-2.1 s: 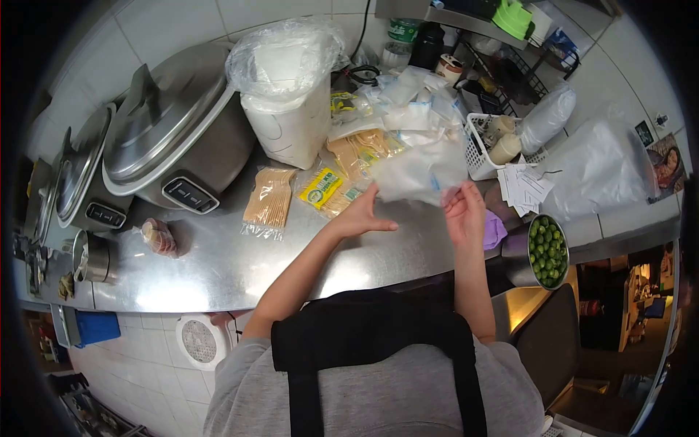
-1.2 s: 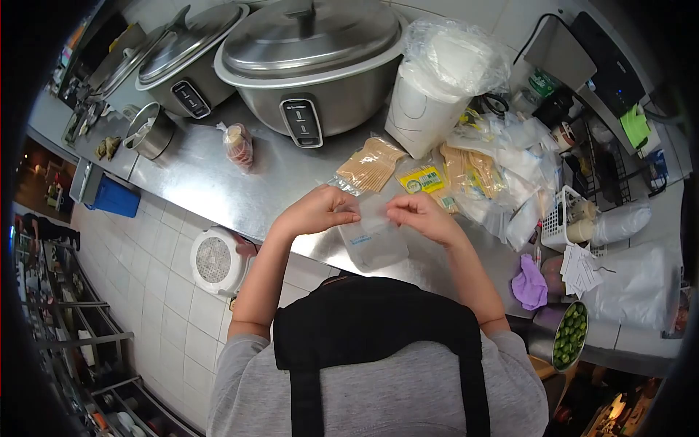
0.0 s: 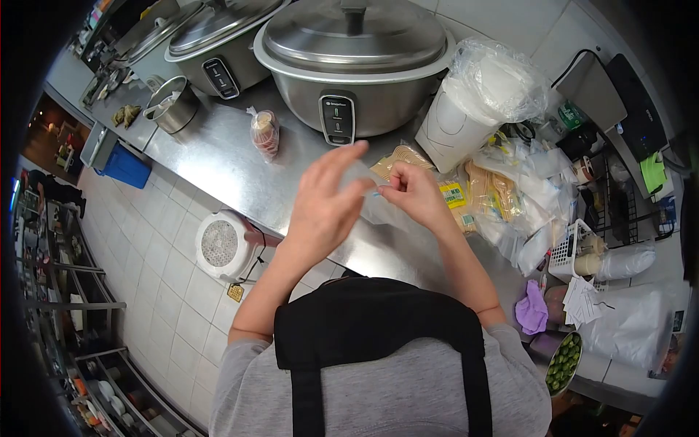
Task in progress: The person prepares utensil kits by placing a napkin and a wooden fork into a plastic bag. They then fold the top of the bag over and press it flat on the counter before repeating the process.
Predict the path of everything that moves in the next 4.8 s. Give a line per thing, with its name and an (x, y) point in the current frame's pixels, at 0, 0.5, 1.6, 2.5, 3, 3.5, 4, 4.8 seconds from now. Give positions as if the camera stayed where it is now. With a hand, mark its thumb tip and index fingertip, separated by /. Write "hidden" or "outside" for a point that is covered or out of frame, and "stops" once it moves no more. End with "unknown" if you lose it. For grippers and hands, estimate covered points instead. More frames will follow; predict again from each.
clear plastic bag with blue print: (372, 197) (371, 204) (375, 205) (316, 197) (322, 195) (323, 198) (331, 201) (341, 191)
left hand: (358, 198)/(368, 176) (359, 192)/(357, 184) (377, 191)/(366, 182) (319, 233)/(328, 209) (322, 224)/(332, 192) (329, 227)/(346, 194) (343, 236)/(361, 203) (343, 249)/(357, 220)
right hand: (383, 191)/(400, 190) (380, 190)/(382, 178) (390, 167)/(383, 133) (366, 206)/(363, 189) (359, 235)/(354, 227) (375, 207)/(376, 186) (361, 237)/(354, 228) (331, 205)/(326, 182)

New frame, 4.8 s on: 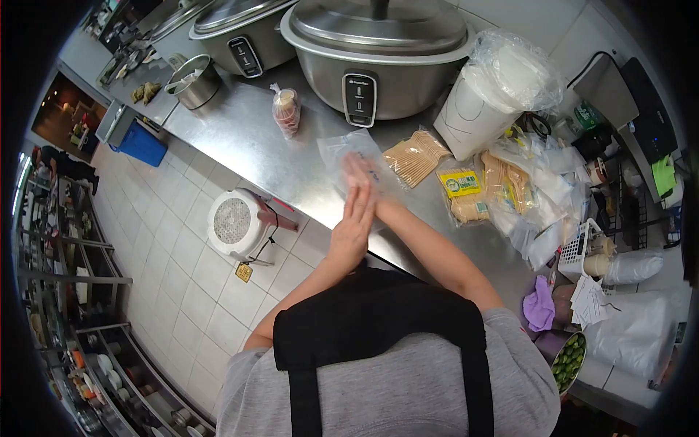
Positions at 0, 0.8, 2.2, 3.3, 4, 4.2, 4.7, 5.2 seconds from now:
clear plastic bag with blue print: (358, 169) (375, 175) (372, 167) (376, 178) (368, 177) (361, 171) (357, 174) (347, 177)
toothpick packet with yellow label: (464, 194) (464, 194) (467, 191) (448, 185) stops
left hand: (357, 224)/(373, 195) (382, 227)/(392, 217) (402, 224)/(412, 213) (412, 285)/(422, 271) (382, 242)/(384, 212) (382, 238)/(385, 205) (365, 232)/(370, 200) (358, 245)/(367, 212)
right hand: (348, 183)/(345, 160) (535, 273)/(538, 273) (486, 212)/(488, 207) (444, 230)/(455, 210) (442, 231)/(450, 212) (436, 232)/(437, 218) (362, 213)/(360, 193) (333, 197)/(350, 166)

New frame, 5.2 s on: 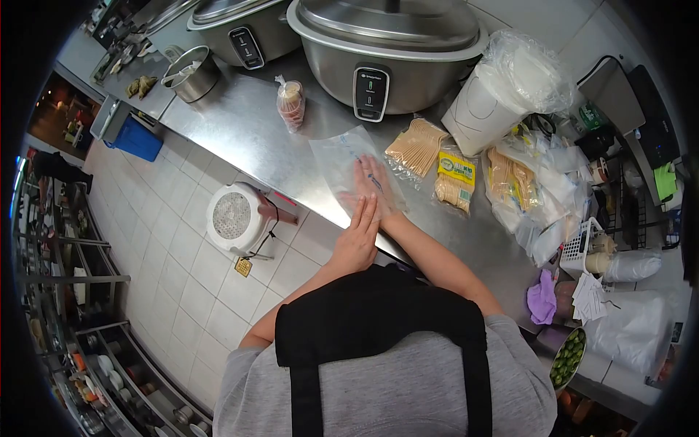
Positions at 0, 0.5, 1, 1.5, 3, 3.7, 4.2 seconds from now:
white paper napkin: hidden hidden hidden hidden hidden (526, 69) (574, 132)
left hand: (368, 243)/(378, 210) (370, 240)/(381, 213) (436, 235)/(450, 217) (443, 246)/(461, 230) (447, 258)/(447, 252) (408, 248)/(407, 241) (391, 239)/(400, 229)
right hand: (341, 193)/(358, 161) (387, 230)/(387, 212) (517, 242)/(519, 242) (535, 231)/(534, 232) (561, 94)/(560, 90) (539, 77)/(536, 73) (583, 150)/(598, 147)

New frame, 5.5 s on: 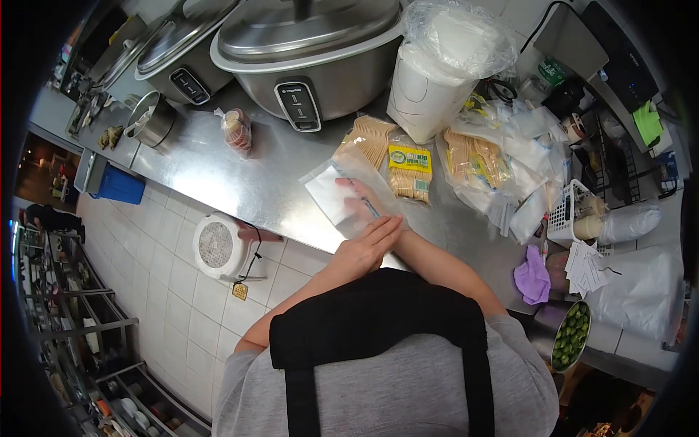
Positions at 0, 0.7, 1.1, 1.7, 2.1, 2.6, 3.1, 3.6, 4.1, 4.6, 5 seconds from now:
left hand: (375, 252)/(398, 230) (377, 244)/(398, 220) (375, 243)/(396, 214) (373, 241)/(396, 212) (375, 243)/(395, 213) (376, 245)/(394, 209) (379, 247)/(392, 211) (381, 246)/(392, 216) (382, 246)/(391, 219) stops
right hand: (354, 187)/(341, 182) (349, 202)/(340, 190) (353, 200)/(343, 187) (351, 204)/(342, 191) (353, 203)/(343, 190) (355, 200)/(345, 189) (350, 203)/(343, 191) (350, 204)/(344, 188) (351, 203)/(343, 191) (355, 193)/(344, 189) (354, 195)/(344, 188)

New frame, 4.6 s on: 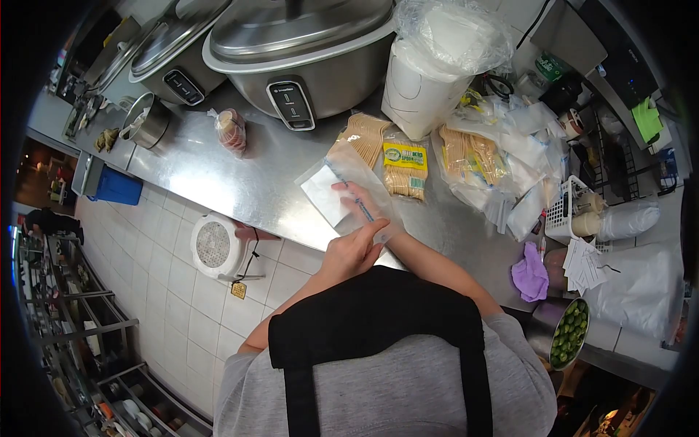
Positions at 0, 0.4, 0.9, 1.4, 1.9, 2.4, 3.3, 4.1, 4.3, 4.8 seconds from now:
left hand: (377, 245)/(386, 219) (380, 246)/(387, 222) (392, 258)/(372, 255) unknown

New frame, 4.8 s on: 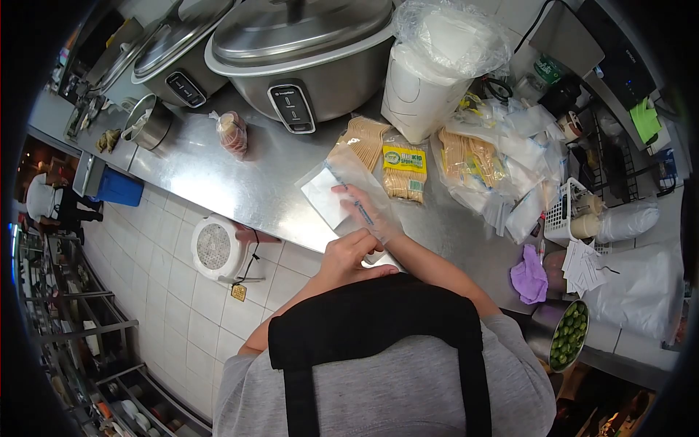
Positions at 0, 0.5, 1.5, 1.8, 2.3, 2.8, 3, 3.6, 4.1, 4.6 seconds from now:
clear plastic bag with blue print: (349, 196) (349, 196) (349, 195) (347, 195) (339, 187) (340, 192) (341, 192) (381, 209) (324, 196) (327, 207)
white paper napkin: (329, 196) (328, 196) (328, 196) (329, 197) (317, 189) (317, 195) (316, 195) (361, 207) (296, 199) (305, 211)
left hand: (392, 268)/(377, 250) (390, 266)/(378, 250) (372, 260)/(385, 254) (379, 263)/(391, 251) (368, 259)/(373, 224) (379, 260)/(378, 225) (380, 256)/(377, 222) (338, 195)/(328, 168) (307, 212)/(308, 201) (535, 433)/(552, 412)
right hand: (353, 200)/(343, 191) (350, 199)/(341, 191) (346, 206)/(341, 188) (354, 200)/(347, 183) (335, 186)/(325, 172) (325, 199)/(325, 177) (327, 203)/(327, 180) (392, 229)/(392, 207) (380, 222)/(380, 220) (434, 211)/(432, 217)

